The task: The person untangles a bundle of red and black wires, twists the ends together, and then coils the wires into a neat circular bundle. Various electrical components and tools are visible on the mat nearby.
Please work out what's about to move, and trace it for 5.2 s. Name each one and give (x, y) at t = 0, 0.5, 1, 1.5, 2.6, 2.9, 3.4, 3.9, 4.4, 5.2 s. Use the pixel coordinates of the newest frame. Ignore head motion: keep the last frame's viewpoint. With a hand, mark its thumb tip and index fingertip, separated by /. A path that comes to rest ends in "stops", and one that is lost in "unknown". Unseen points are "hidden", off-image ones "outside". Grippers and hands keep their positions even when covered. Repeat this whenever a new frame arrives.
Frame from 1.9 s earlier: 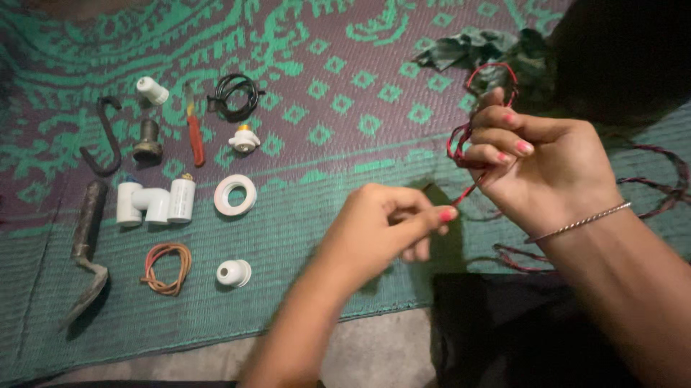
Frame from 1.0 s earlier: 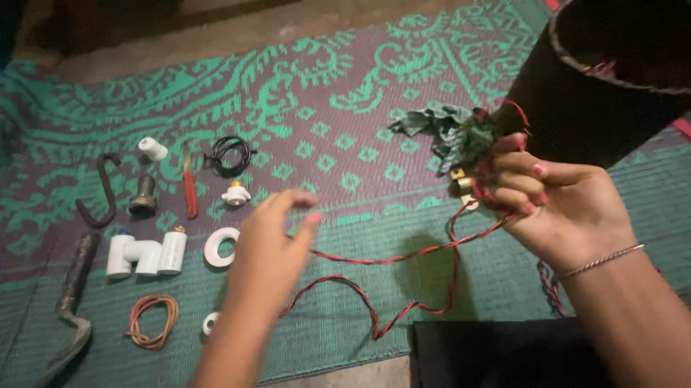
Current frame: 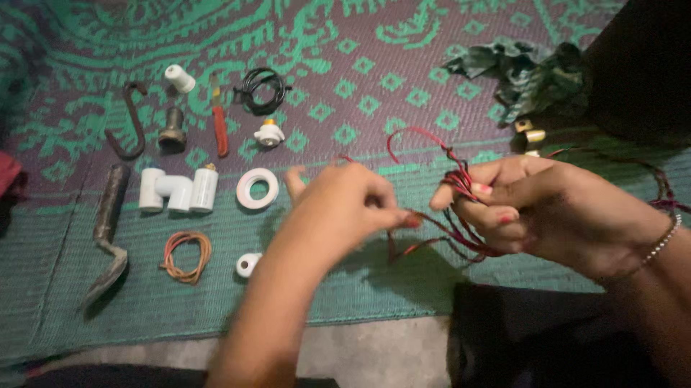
red and black twisted wire: (462, 210) (438, 189) (460, 167) (492, 157) (495, 145) (457, 173) (437, 184) (444, 169) (469, 162) (490, 154)
left hand: (418, 225)/(385, 228) (417, 166)/(401, 169) (456, 186)/(450, 192) (467, 202)/(463, 194) (481, 201)/(462, 239) (410, 171)/(366, 203) (418, 161)/(405, 170) (441, 168)/(432, 181) (479, 201)/(462, 215) (427, 195)/(390, 219)
right hand: (478, 191)/(441, 207) (449, 189)/(427, 211) (470, 144)/(446, 146) (511, 119)/(478, 116) (547, 102)/(488, 84) (492, 146)/(432, 148) (445, 157)/(474, 211) (456, 139)/(463, 195) (478, 126)/(452, 142) (537, 99)/(473, 105)

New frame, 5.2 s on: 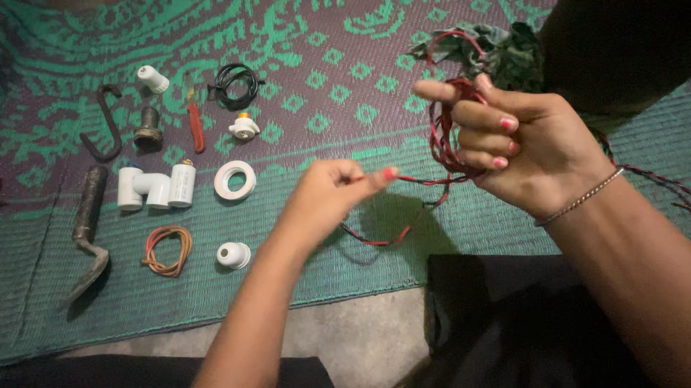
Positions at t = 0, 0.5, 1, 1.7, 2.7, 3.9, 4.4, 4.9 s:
red and black twisted wire: (446, 135) (405, 173) (398, 169) (437, 130) (428, 176) (442, 122) (563, 74) (454, 167)
left hand: (392, 178)/(359, 204) (371, 162)/(360, 183) (371, 152)/(380, 171) (443, 170)/(462, 183) (360, 148)/(329, 169) (453, 187)/(437, 207) (352, 166)/(323, 194) (314, 129)/(296, 153)
right hand: (482, 78)/(427, 88) (409, 154)/(413, 205) (397, 158)/(415, 203) (466, 81)/(421, 89) (440, 138)/(386, 168) (492, 64)/(436, 70) (636, 24)/(601, 7) (474, 114)/(437, 159)

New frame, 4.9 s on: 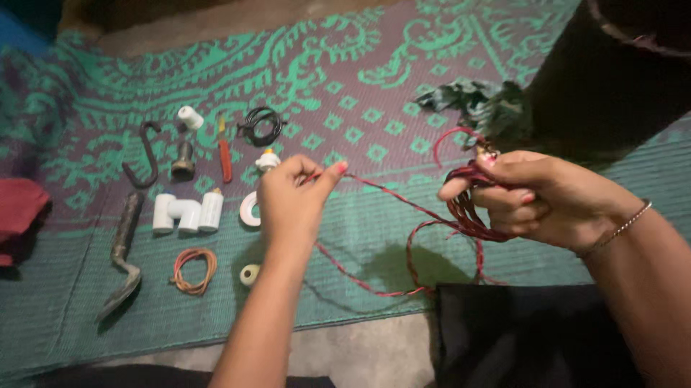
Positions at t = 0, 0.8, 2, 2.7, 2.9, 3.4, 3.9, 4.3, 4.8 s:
red and black twisted wire: (466, 203) (446, 194) (421, 225) (417, 196) (421, 200) (459, 172) (463, 179) (420, 227) (426, 192)
left hand: (341, 165)/(324, 185) (461, 227)/(446, 231) (387, 197)/(363, 212) (457, 203)/(410, 205) (465, 217)/(416, 224) (432, 234)/(424, 261) (360, 190)/(333, 209) (376, 180)/(353, 194) (463, 222)/(427, 233)
right hand: (484, 158)/(451, 195) (454, 169)/(432, 187) (422, 192)/(399, 222) (426, 181)/(408, 203) (424, 174)/(412, 202) (489, 128)/(445, 134) (495, 131)/(451, 146) (428, 196)/(399, 229) (427, 194)/(415, 210)

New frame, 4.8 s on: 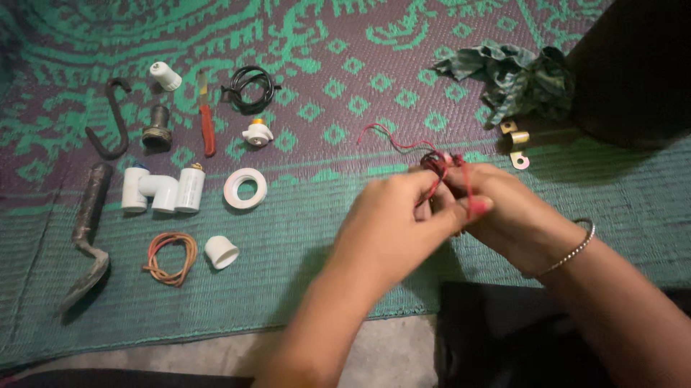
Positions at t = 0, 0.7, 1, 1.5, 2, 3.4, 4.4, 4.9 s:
red and black twisted wire: (441, 175) (487, 140) (546, 123) (503, 156) (429, 222) (427, 192) (442, 211) (436, 213)
left hand: (485, 212)/(439, 221) (445, 200)/(416, 224) (423, 198)/(389, 214) (361, 153)/(335, 170) (390, 150)/(363, 163) (400, 153)/(417, 167) (428, 161)/(432, 191) (417, 151)/(407, 188)
right hand: (439, 176)/(424, 193) (541, 94)/(488, 91) (604, 94)/(552, 79) (560, 93)/(494, 117) (429, 197)/(398, 224) (462, 146)/(423, 168) (451, 138)/(443, 182) (450, 149)/(430, 168)

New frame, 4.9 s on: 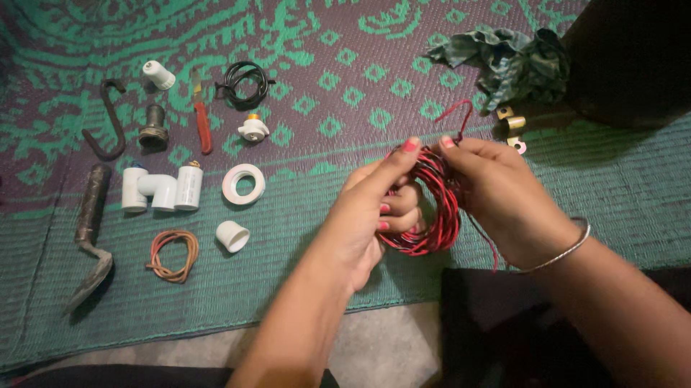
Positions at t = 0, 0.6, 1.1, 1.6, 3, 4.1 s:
red and black twisted wire: (430, 203) (414, 216) (404, 207) (404, 200) (399, 184) (397, 172)
left hand: (407, 142)/(399, 179) (419, 166)/(426, 195) (397, 156)/(382, 186) (387, 147)/(385, 175) (404, 147)/(406, 161) (395, 161)/(391, 143)
right hand: (443, 138)/(424, 158) (449, 157)/(431, 160) (434, 166)/(418, 159) (428, 173)/(411, 159) (424, 177)/(414, 161) (430, 167)/(410, 160)

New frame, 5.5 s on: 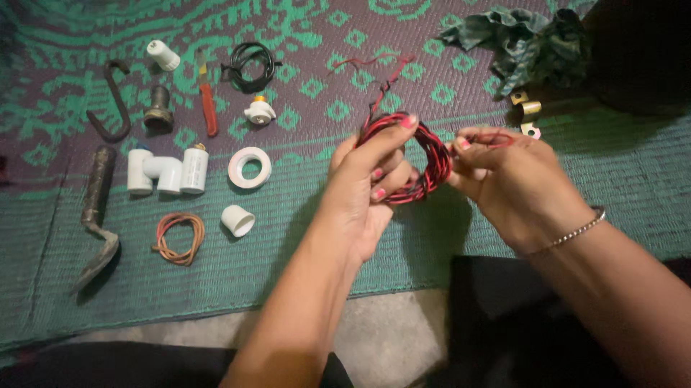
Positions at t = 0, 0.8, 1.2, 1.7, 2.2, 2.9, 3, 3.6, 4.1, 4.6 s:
red and black twisted wire: (410, 158) (402, 173) (410, 169) (409, 158) (409, 168) (401, 175) (400, 175) (406, 180) stops
left hand: (404, 125)/(384, 147) (402, 132)/(395, 149) (421, 150)/(415, 145) (418, 153)/(408, 124) (424, 157)/(413, 140) (419, 145)/(415, 146) (422, 145)/(417, 149) (437, 153)/(431, 154) (420, 152)/(408, 160) (408, 141)/(413, 150)
right hand: (463, 145)/(458, 137) (427, 170)/(407, 145) (435, 161)/(430, 149) (436, 153)/(435, 145) (425, 167)/(420, 155) (441, 155)/(420, 147) (449, 154)/(429, 148) (453, 144)/(455, 138) (432, 155)/(443, 150) (421, 172)/(417, 164)

